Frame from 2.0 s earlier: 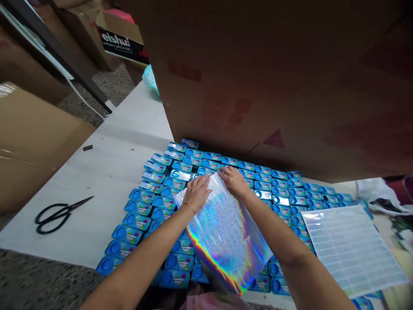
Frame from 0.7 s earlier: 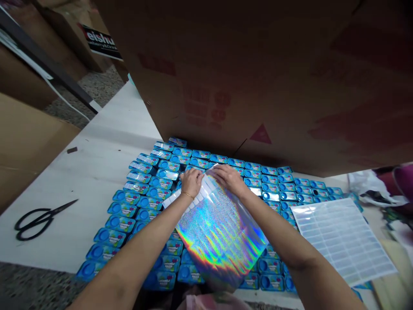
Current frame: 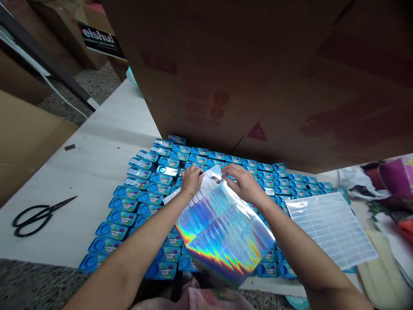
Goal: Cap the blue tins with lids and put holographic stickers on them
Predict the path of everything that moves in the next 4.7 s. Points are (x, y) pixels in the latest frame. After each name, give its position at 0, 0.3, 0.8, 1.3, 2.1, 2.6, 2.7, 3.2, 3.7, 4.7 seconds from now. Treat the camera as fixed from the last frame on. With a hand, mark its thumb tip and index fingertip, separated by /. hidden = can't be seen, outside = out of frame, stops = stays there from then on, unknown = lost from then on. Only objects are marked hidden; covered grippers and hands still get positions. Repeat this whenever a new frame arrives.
holographic sticker sheet: (223, 227) (215, 226) (215, 226) (215, 226) (215, 226) (209, 229) (213, 225) (218, 224) (226, 225) (212, 224)
holographic sticker strip: (218, 180) (198, 182) (141, 204) (118, 197) (122, 197) (126, 196) stops
left hand: (203, 173)/(203, 172) (196, 186)/(198, 176) (130, 198)/(133, 196) (106, 193)/(107, 193) (117, 195)/(116, 194) (186, 183)/(186, 176) (202, 178)/(200, 171) (210, 171)/(208, 167) (212, 172)/(212, 171) (189, 186)/(191, 176)
right hand: (223, 178)/(218, 178) (200, 181)/(196, 182) (146, 206)/(150, 211) (125, 195)/(130, 199) (129, 200)/(128, 196) (210, 173)/(205, 167) (214, 169)/(209, 162) (213, 170)/(208, 167) (215, 168)/(213, 168) (191, 181)/(188, 181)

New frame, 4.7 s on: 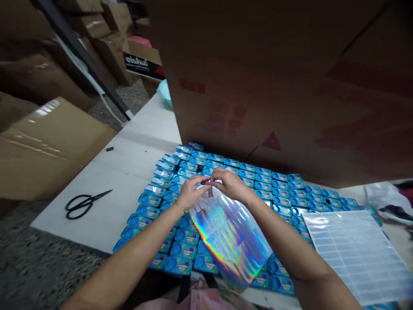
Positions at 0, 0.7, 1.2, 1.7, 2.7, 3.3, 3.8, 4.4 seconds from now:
holographic sticker sheet: (230, 234) (230, 234) (230, 234) (230, 234) (224, 225) (231, 224) (229, 226) (234, 224)
holographic sticker strip: (208, 183) (141, 198) (143, 201) (143, 201) (148, 209) stops
left hand: (209, 184)/(210, 177) (134, 193)/(135, 192) (136, 197)/(136, 197) (138, 197)/(138, 197) (219, 179)/(216, 173) (223, 170)/(222, 172) stops
right hand: (212, 180)/(209, 180) (150, 198)/(153, 201) (150, 201)/(153, 203) (150, 201)/(154, 203) (232, 175)/(227, 170) (236, 175)/(232, 173) (230, 171)/(226, 166) (240, 175)/(236, 175)

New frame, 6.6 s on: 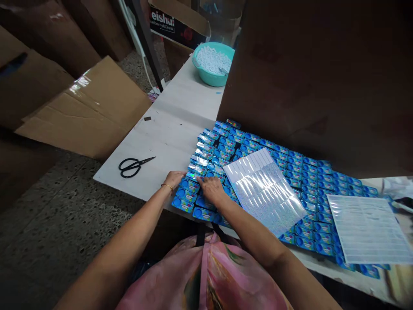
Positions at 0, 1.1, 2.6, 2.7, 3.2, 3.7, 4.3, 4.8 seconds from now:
holographic sticker sheet: (263, 191) (271, 187) (285, 218) (289, 221) (276, 225) (272, 205) (265, 198) (257, 200)
right hand: (204, 185)/(198, 179) (308, 170)/(307, 152) (337, 206)/(331, 195) (328, 217)/(324, 201) (329, 217)/(316, 215) (280, 169)/(277, 168) (244, 195)/(239, 193) (222, 186)/(218, 184)

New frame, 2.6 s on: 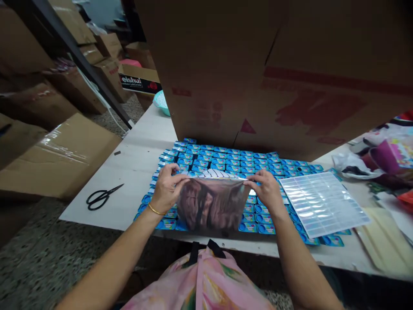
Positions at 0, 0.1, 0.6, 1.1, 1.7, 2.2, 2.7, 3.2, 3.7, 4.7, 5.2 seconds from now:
holographic sticker sheet: (212, 202) (212, 203) (213, 213) (225, 200) (220, 196) (215, 201) (215, 201) (215, 201) (215, 201) (219, 202) (215, 209)
holographic sticker strip: hidden hidden hidden hidden hidden (158, 189) (143, 201) (143, 201) (145, 200) (152, 198) (152, 198)
left hand: (187, 180)/(190, 177) (193, 186)/(197, 184) (188, 188)/(190, 189) (193, 185)/(192, 189) (185, 191)/(186, 192) (165, 194)/(168, 186) (137, 198)/(141, 198) (139, 198)/(140, 199) (145, 198)/(146, 199) (185, 192)/(182, 192) (184, 191)/(183, 188)
right hand: (244, 181)/(243, 176) (233, 191)/(233, 180) (243, 193)/(241, 195) (220, 167)/(221, 167) (191, 196)/(188, 196) (162, 190)/(162, 190) (152, 203)/(155, 207) (153, 201)/(155, 206) (152, 201)/(158, 200) (188, 194)/(185, 190) (191, 189)/(189, 191)

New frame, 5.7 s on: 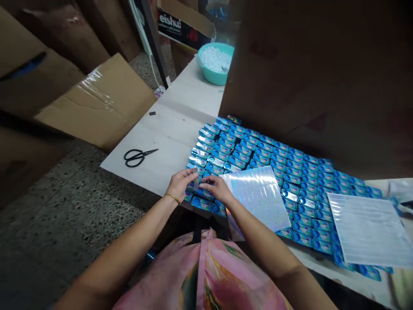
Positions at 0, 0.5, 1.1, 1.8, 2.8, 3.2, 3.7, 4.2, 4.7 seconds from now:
holographic sticker strip: (196, 181) (179, 185) (182, 182) (186, 183) (186, 183) (186, 183) (186, 183) hidden hidden
holographic sticker strip: hidden hidden hidden hidden hidden hidden (237, 183) (180, 194) (176, 195)
left hand: (198, 174)/(198, 171) (174, 177)/(175, 177) (175, 177)/(175, 178) (184, 174)/(182, 171) (229, 180)/(226, 174) (229, 180)/(226, 175) (226, 178)/(227, 173) (178, 191)/(178, 187) (170, 187)/(170, 187)
right hand: (202, 182)/(202, 179) (181, 189)/(183, 193) (185, 185)/(189, 187) (212, 187)/(206, 180) (234, 180)/(230, 174) (234, 180)/(229, 173) (240, 181)/(237, 184) (185, 201)/(186, 202) (181, 194)/(184, 196)

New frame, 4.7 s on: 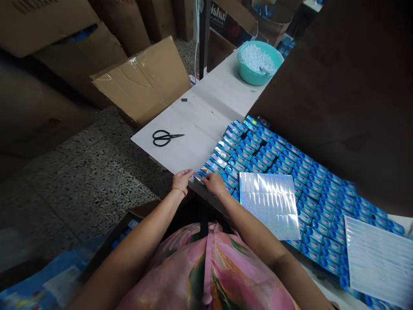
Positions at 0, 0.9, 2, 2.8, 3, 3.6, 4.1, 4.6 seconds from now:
long row of blue tins: (215, 163) (219, 157) (193, 127) (189, 131) (193, 128) stops
small bunch of blue tins: (250, 124) (250, 124) (250, 124) (229, 116) (225, 107) (224, 103) stops
black scissors: (166, 137) (166, 137) (166, 134) (163, 118) stops
left hand: (196, 170)/(193, 170) (221, 171)/(223, 158) (195, 136)/(198, 127) (172, 118)/(167, 110) (185, 137)/(182, 120) (207, 168)/(214, 160) (254, 176)/(252, 170) (254, 175)/(251, 170)
right hand: (203, 179)/(205, 182) (233, 169)/(230, 161) (197, 117)/(203, 107) (220, 112)/(229, 104) (216, 101)/(223, 94) (278, 181)/(276, 177) (260, 174)/(257, 168) (261, 175)/(257, 169)

